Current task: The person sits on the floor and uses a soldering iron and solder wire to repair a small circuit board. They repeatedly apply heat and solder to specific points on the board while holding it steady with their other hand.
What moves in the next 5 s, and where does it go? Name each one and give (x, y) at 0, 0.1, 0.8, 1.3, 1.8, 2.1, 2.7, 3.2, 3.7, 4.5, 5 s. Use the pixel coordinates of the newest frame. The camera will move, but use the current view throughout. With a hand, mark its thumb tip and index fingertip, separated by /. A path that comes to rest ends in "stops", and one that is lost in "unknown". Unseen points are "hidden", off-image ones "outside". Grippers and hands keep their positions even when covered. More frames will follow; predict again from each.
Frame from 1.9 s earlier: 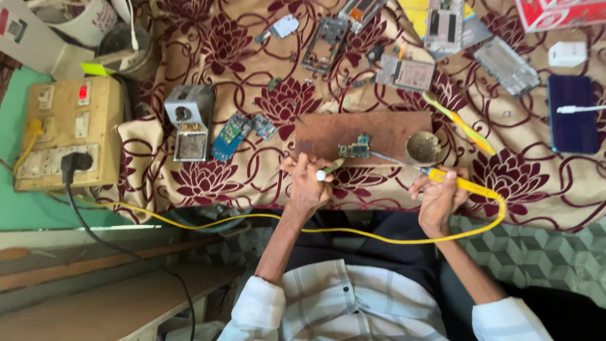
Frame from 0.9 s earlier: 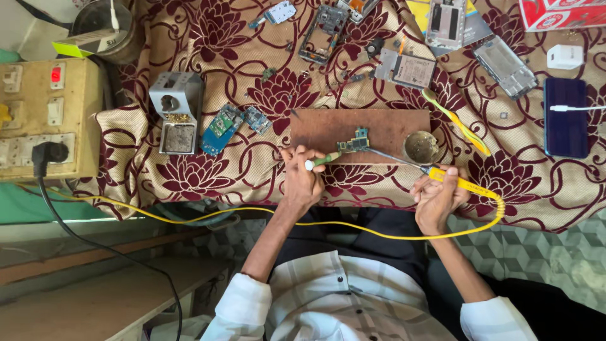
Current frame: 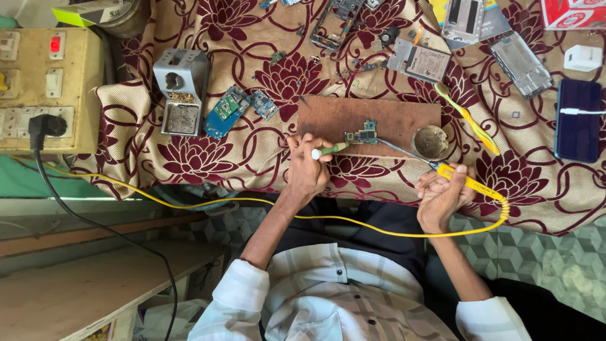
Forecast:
yellow soldering iron: (447, 171) (447, 171) (445, 171) (443, 174) (430, 150) (412, 141) (422, 143) (431, 155) (446, 168) (507, 176) (509, 170)
right hand: (466, 168)/(452, 166) (467, 169)/(452, 166) (462, 169)/(449, 168) (458, 169)/(452, 173) (435, 141)/(441, 154) (414, 130)/(425, 151) (433, 128)/(437, 156) (444, 141)/(442, 166) (466, 163)/(456, 176) (533, 171)/(527, 180) (536, 173)/(522, 172)

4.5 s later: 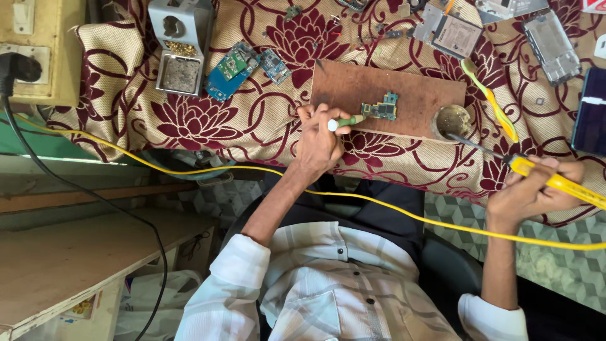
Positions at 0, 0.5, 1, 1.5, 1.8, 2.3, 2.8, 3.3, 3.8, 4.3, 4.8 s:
yellow soldering iron: (523, 166) (531, 160) (449, 159) (447, 159) (446, 159) (443, 159) (443, 157) (446, 156) (446, 157) (447, 156) (448, 146)
right hand: (553, 163)/(544, 172) (562, 164)/(544, 163) (453, 166)/(454, 152) (454, 164)/(451, 149) (455, 162)/(451, 149) (453, 159)/(450, 153) (453, 160)/(447, 150) (455, 158)/(447, 152) (457, 157)/(448, 153) (457, 155)/(452, 155) (456, 142)/(457, 151)

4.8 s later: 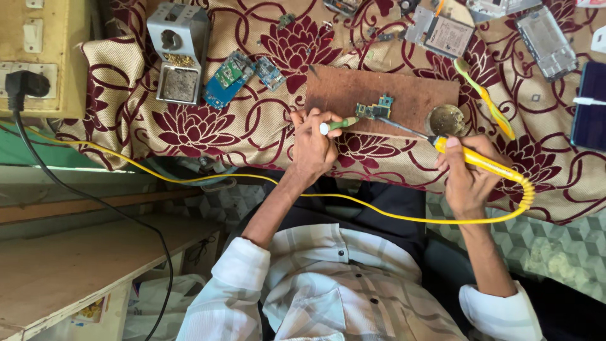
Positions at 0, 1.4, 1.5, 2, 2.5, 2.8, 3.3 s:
yellow soldering iron: (444, 145) (428, 109) (430, 108) (433, 111) (437, 113) (432, 118) (438, 130)
green tool with white cap: (338, 125) (341, 120) (340, 121) (337, 116) (325, 102) (323, 109) (327, 105)
left hand: (331, 129)/(332, 117) (332, 128)/(335, 115) (331, 129)/(335, 115) (331, 118)/(333, 111) (324, 109)/(324, 97) (319, 111)/(326, 107) (314, 123)/(330, 102)
right hand: (452, 140)/(453, 149) (429, 95)/(433, 118) (433, 92)/(439, 119) (432, 100)/(436, 114) (433, 103)/(439, 122) (432, 105)/(439, 128) (442, 125)/(437, 133)

